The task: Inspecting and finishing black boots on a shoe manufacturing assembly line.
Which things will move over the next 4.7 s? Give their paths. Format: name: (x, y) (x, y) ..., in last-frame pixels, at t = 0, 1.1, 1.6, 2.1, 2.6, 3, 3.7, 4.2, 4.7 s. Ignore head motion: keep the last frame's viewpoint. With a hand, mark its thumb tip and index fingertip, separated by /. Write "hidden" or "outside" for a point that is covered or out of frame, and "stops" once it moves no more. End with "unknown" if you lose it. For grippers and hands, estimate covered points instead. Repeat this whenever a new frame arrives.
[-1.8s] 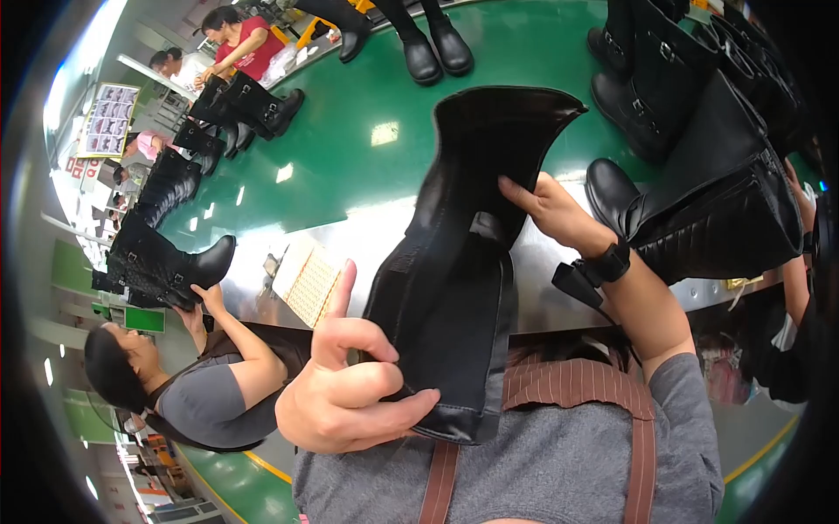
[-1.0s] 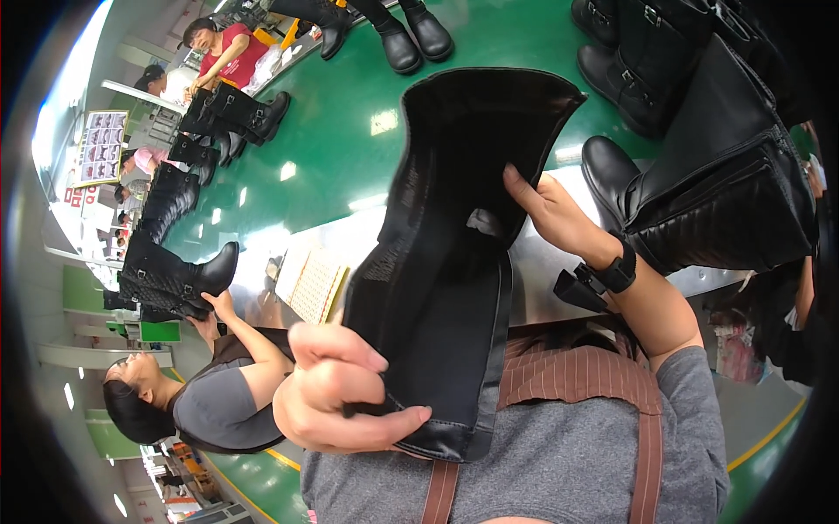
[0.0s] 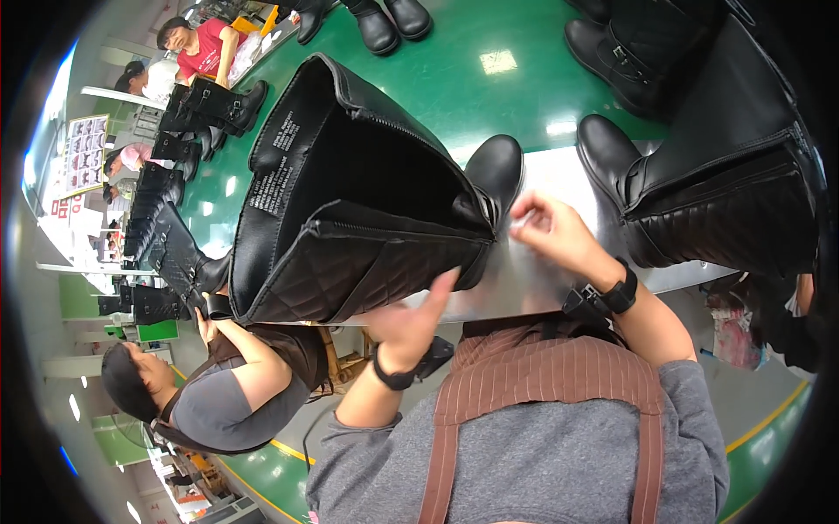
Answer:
black quilted tall boot: (380, 216) (332, 226) (336, 198) (361, 202) (357, 184) (344, 194) stops
black quilted tall boot: (708, 183) (708, 183) (708, 183) (708, 183) (708, 183) (717, 168) (665, 167) (685, 177) (656, 175)
left hand: (439, 269)/(362, 247) (485, 261)/(466, 233) (349, 184)/(234, 121) (487, 262)/(438, 219) (452, 239)/(415, 222) (466, 274)/(448, 277) (593, 252)/(589, 271) (647, 299)/(642, 294) (433, 270)/(387, 232)
right hand: (508, 232)/(508, 210) (370, 239)/(407, 285) (407, 175)/(433, 206) (408, 169)/(437, 221) (567, 290)/(571, 291) (641, 246)/(659, 208) (606, 267)/(607, 236) (601, 261)/(605, 226) (601, 270)/(609, 214)

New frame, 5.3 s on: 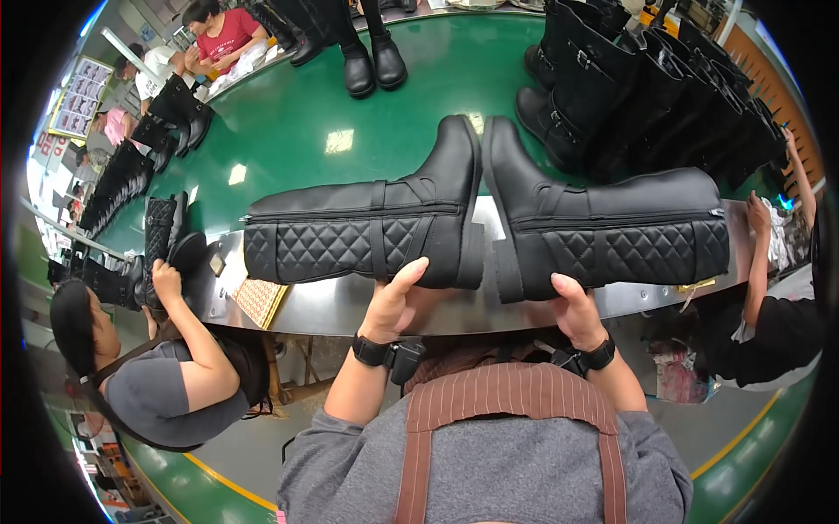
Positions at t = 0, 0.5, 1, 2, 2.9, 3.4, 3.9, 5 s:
black quilted tall boot: (374, 229) (403, 231) (364, 232) (574, 261) (349, 138) (349, 135) (421, 145) (405, 34)
black quilted tall boot: (596, 229) (601, 233) (638, 240) (520, 175) (465, 111) (467, 113) (532, 150) (432, 16)
left hand: (421, 263)/(431, 241) (433, 279)/(457, 251) (471, 272)/(473, 252) (422, 222)/(462, 215) (349, 243)/(377, 220) (360, 248)/(374, 223) (386, 237)/(419, 218) (375, 212)/(387, 205)
right hand: (553, 275)/(533, 260) (567, 275)/(533, 258) (521, 273)/(526, 244) (548, 201)/(516, 193) (531, 203)/(497, 198) (525, 211)/(495, 201) (500, 271)/(513, 179) (413, 73)/(429, 47)

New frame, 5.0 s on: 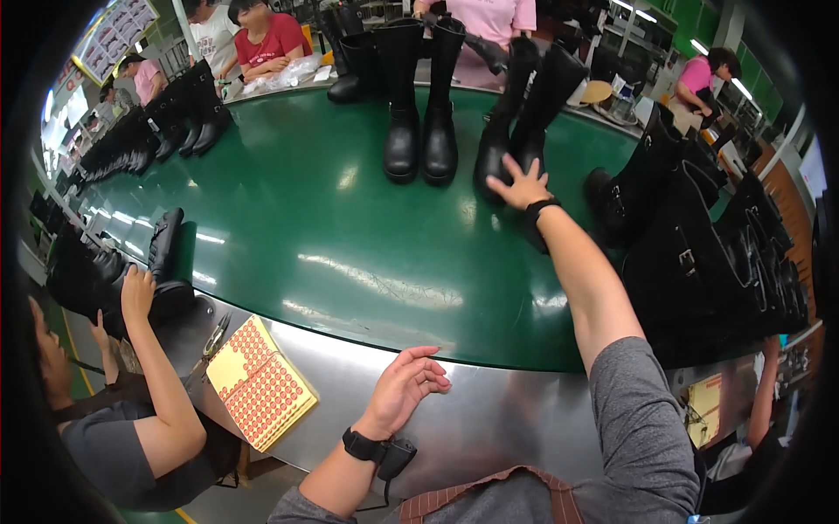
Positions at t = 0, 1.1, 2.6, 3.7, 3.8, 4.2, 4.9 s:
black quilted tall boot: (501, 124) (619, 174) (619, 174) (619, 174) (619, 172) (624, 181) (600, 361)
black quilted tall boot: (540, 115) (660, 202) (660, 202) (660, 202) (653, 200) (648, 200) (711, 380)
pair of black buckled boots: (682, 269) (682, 269) (369, 205) (365, 212) stops
left hand: (421, 361)/(435, 350) (593, 392)/(606, 361) (381, 233)/(334, 214) (504, 371)/(508, 368) (504, 372)/(508, 369) (504, 371)/(508, 368) (598, 454)/(597, 398)
right hand: (490, 173)/(514, 144) (613, 447)/(616, 452) (614, 444)/(617, 450) (638, 138)/(650, 118) (642, 131)/(649, 119) (645, 157)/(667, 148) (657, 505)/(719, 463)

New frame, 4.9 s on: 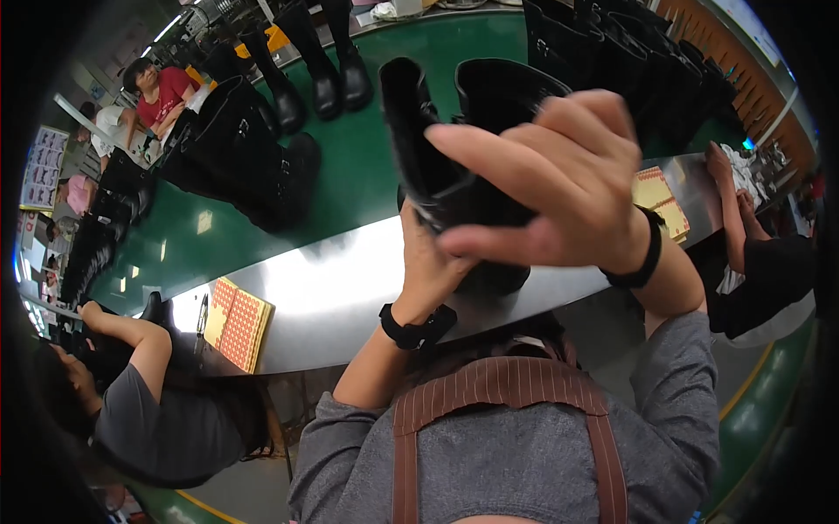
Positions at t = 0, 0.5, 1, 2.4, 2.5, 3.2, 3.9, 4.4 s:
black quilted tall boot: (426, 164) (360, 199) (358, 239) (513, 236) (534, 240) (402, 124) (391, 134) (390, 139)
black quilted tall boot: (505, 111) (544, 175) (555, 218) (626, 269) (653, 266) (495, 112) (487, 113) (490, 121)
left hand: (491, 252)/(449, 197) (458, 264)/(431, 243) (412, 269)/(431, 245) (461, 264)/(410, 195) (445, 250)/(391, 186) (375, 237)/(407, 211) (374, 243)/(393, 219) (380, 249)/(390, 223)
right hand: (469, 226)/(495, 144) (498, 269)/(507, 238) (552, 241)/(517, 238) (516, 184)/(484, 188) (519, 183)/(484, 187) (549, 207)/(513, 200) (545, 205)/(514, 203) (537, 216)/(523, 208)

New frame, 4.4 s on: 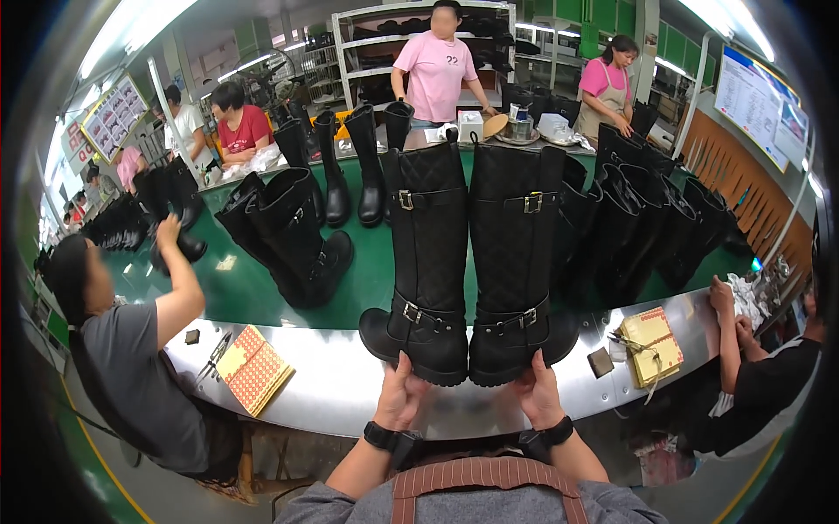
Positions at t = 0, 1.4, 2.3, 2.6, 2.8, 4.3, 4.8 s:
black quilted tall boot: (427, 262) (431, 292) (385, 228) (381, 224) (378, 224) (475, 306) (473, 315)
black quilted tall boot: (514, 262) (497, 309) (436, 321) (433, 321) (430, 321) (537, 341) (535, 325)
small red sticker: hidden hidden (668, 367) (667, 367) (668, 366) (504, 246) (509, 255)
left hand: (399, 352)/(411, 334) (415, 338)/(450, 336) (412, 341)/(441, 341) (412, 341)/(437, 340) (404, 341)/(431, 339) (422, 338)/(462, 334) (418, 344)/(453, 344)
right hand: (536, 350)/(526, 342) (501, 358)/(509, 329) (664, 369)/(667, 369) (662, 370)/(666, 369) (663, 369)/(667, 369) (512, 244)/(523, 236) (537, 378)/(552, 257)

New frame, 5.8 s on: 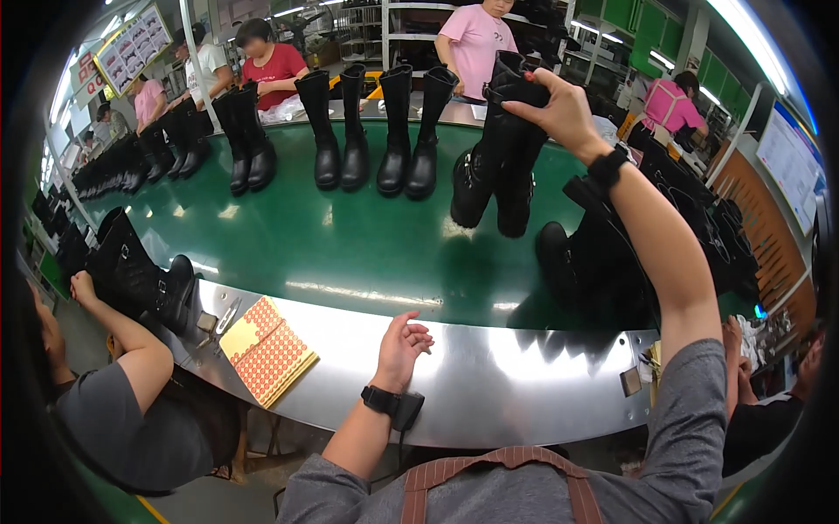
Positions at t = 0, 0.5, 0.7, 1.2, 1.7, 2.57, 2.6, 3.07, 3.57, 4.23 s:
pair of black buckled boots: (610, 255) (610, 255) (610, 255) (610, 255) (610, 255) (610, 255) (610, 255) (610, 255) (610, 255) (548, 220)
small red sticker: (530, 76) (464, 100) (464, 100) hidden hidden hidden hidden hidden hidden hidden
left hand: (401, 316)/(417, 314) (409, 322)/(419, 320) (412, 321)/(417, 323) (515, 387)/(569, 366) (644, 504)/(659, 480) (671, 490)/(683, 450) (680, 489)/(692, 448) unknown
right hand: (511, 108)/(528, 81) (508, 123)/(523, 94) (481, 242)/(483, 224) (584, 401)/(585, 398) (575, 397)/(576, 395) (569, 402)/(571, 403) (569, 402)/(571, 403) (568, 404)/(571, 405) (568, 405)/(572, 408) (570, 405)/(580, 395)

